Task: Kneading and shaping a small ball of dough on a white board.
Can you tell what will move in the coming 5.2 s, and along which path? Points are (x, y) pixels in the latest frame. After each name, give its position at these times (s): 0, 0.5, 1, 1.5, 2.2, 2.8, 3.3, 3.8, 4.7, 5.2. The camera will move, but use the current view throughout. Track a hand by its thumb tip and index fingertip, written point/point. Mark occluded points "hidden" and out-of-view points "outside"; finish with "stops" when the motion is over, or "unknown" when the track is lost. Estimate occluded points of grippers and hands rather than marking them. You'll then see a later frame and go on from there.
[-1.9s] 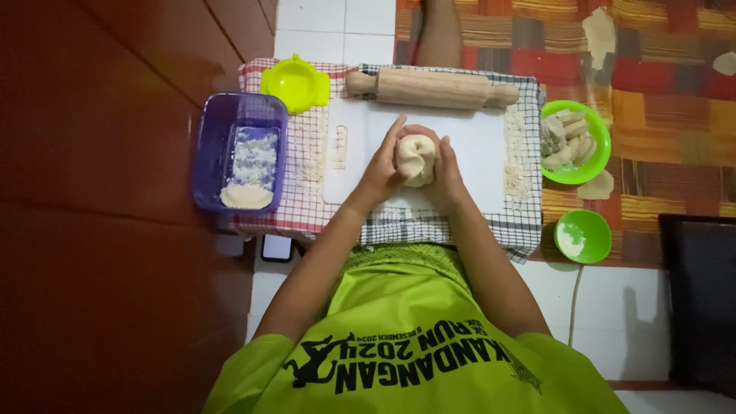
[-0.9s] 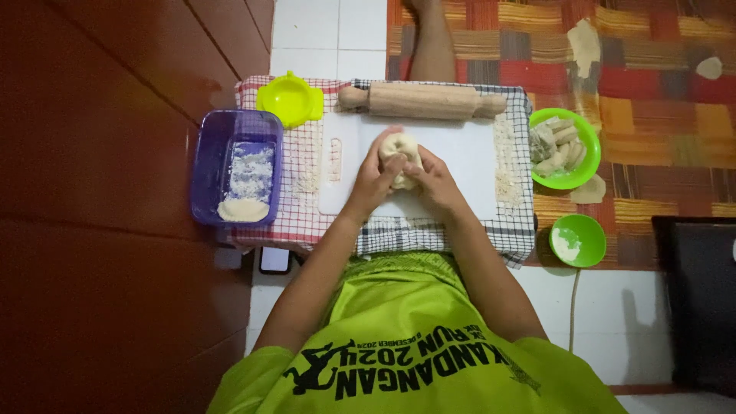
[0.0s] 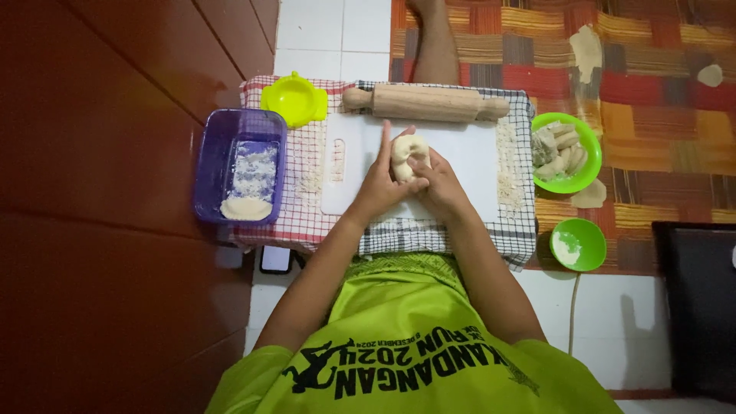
left hand: (429, 184)/(388, 120) (430, 183)/(428, 141) (415, 161)/(411, 137) (412, 164)/(413, 142) (404, 160)/(403, 130) (400, 154)/(399, 132) (402, 163)/(402, 129) (410, 157)/(402, 132) (400, 159)/(399, 134) (406, 155)/(394, 128)
right hand: (411, 158)/(405, 151) (425, 150)/(405, 156) (407, 165)/(413, 130) (437, 144)/(417, 129) (398, 173)/(400, 147) (402, 160)/(394, 142) (398, 167)/(393, 151) (407, 165)/(402, 145) (418, 156)/(403, 149) (404, 158)/(397, 153)

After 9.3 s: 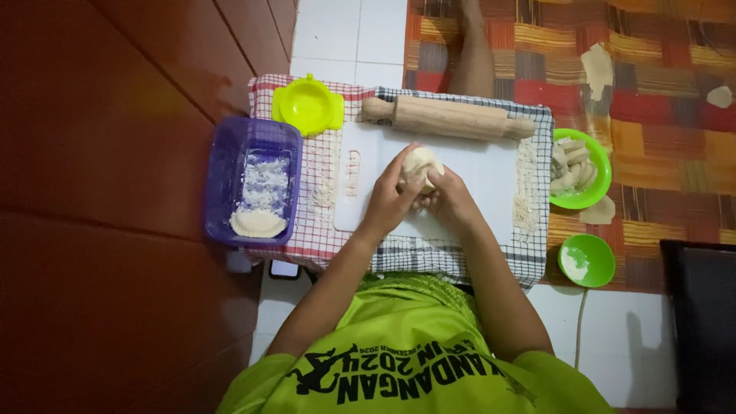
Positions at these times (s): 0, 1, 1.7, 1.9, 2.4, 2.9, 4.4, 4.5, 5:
left hand: (425, 181)/(416, 147) (421, 179)/(409, 148) (422, 175)/(407, 143) (427, 179)/(400, 139) (413, 183)/(387, 146) (430, 192)/(411, 149) (389, 172)/(394, 178) (393, 165)/(398, 178) (422, 171)/(428, 156)
right hand: (429, 169)/(419, 171) (425, 167)/(415, 175) (425, 164)/(411, 161) (429, 166)/(411, 162) (438, 182)/(435, 149) (438, 177)/(431, 151) (409, 171)/(419, 153) (416, 169)/(423, 149) (436, 163)/(434, 153)

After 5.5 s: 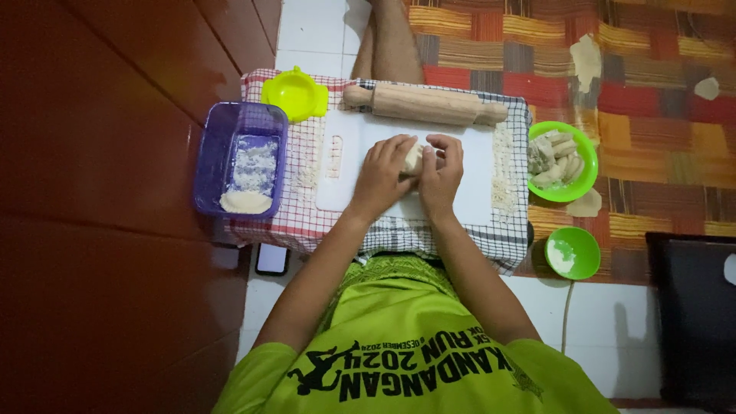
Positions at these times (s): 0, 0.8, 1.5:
ball of dough: (413, 160) (406, 177) (419, 170)
left hand: (417, 176)/(416, 139) (408, 164)/(406, 167) (414, 161)/(406, 143)
right hand: (427, 147)/(426, 140) (444, 146)/(430, 136) (440, 140)/(437, 123)

